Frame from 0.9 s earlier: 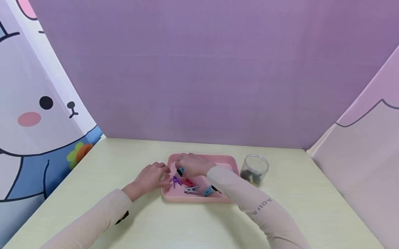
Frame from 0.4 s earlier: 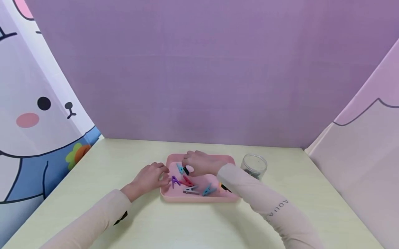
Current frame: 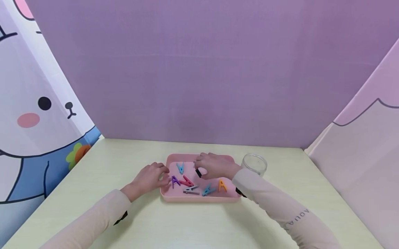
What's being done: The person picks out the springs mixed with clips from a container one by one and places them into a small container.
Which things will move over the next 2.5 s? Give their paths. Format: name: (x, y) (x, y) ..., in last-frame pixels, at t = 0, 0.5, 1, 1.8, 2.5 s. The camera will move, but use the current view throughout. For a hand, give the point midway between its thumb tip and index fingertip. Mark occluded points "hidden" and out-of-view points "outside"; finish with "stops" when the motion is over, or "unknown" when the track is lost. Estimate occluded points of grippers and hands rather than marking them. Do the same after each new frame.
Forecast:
small black spring: (198, 173) (215, 175) (232, 167) (252, 161) hidden
right hand: (198, 175) (215, 176) (232, 169) (252, 162) (253, 163)

